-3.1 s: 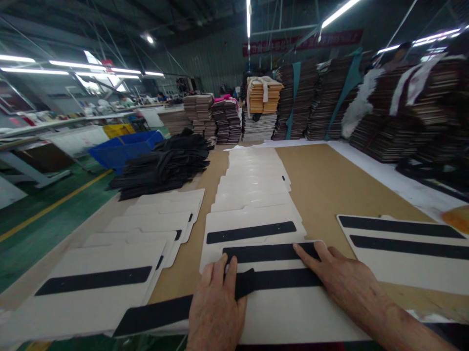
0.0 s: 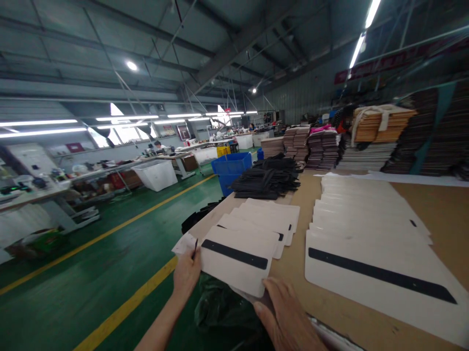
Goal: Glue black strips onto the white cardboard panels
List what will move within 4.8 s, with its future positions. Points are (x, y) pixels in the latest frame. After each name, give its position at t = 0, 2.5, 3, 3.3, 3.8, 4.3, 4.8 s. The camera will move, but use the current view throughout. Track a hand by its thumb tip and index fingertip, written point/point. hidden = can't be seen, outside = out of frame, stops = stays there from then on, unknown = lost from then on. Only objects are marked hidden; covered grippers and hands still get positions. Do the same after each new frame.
white cardboard panel with black stripe: (233, 261) (425, 348) (411, 340) (397, 330) (388, 324) (397, 329) (404, 323)
black strip: (195, 250) outside (420, 304) (371, 276) (366, 276) (367, 276) (380, 285)
left hand: (199, 249)/(200, 250) (371, 317)/(380, 336) (323, 283)/(329, 284) (321, 284)/(327, 285) (319, 284)/(322, 272) (319, 286)/(320, 269) (320, 282)/(321, 267)

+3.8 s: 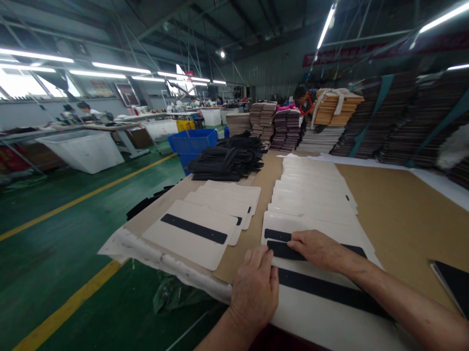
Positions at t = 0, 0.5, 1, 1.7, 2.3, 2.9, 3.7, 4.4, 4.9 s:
white cardboard panel with black stripe: (326, 297) (332, 300) (338, 295) (338, 295) (338, 295) (338, 295) (333, 297) outside hidden
black strip: (311, 253) (312, 253) (321, 259) (316, 256) (314, 255) (315, 256) (313, 256) outside hidden
left hand: (272, 268)/(275, 255) (271, 269)/(274, 251) (272, 265)/(275, 249) (273, 266)/(275, 249) (273, 265)/(275, 250) (301, 290)/(292, 250) (284, 277)/(279, 251) unknown
right hand: (289, 241)/(298, 255) (301, 248)/(304, 249) (377, 272)/(373, 272) (375, 267)/(375, 263) (374, 268)/(379, 268) (364, 286)/(322, 256) (410, 311)/(386, 284) outside unknown

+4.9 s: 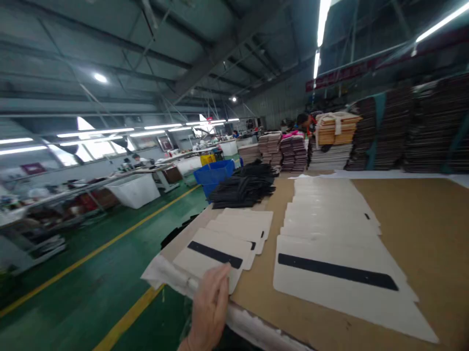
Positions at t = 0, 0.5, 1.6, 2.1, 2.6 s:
white cardboard panel with black stripe: (211, 259) (215, 263) (304, 317) hidden hidden
left hand: (224, 281)/(230, 267) (198, 246)/(188, 239) (247, 317)/(248, 292) (216, 258)/(222, 260) (184, 251)/(190, 260)

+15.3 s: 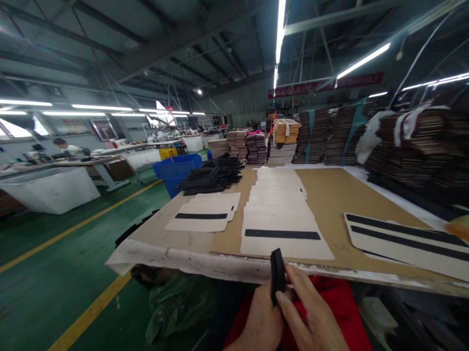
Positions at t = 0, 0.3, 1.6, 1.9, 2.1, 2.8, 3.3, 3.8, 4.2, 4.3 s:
bundle of black strips: (278, 276) (283, 284) (286, 268) (288, 267) (289, 266) (295, 264) (281, 262) (254, 252) (237, 246) (237, 245)
left hand: (298, 288)/(299, 276) (299, 291)/(304, 291) (298, 269)/(307, 291) unknown
right hand: (284, 295)/(280, 265) (292, 285)/(290, 261) (299, 268)/(298, 256) unknown

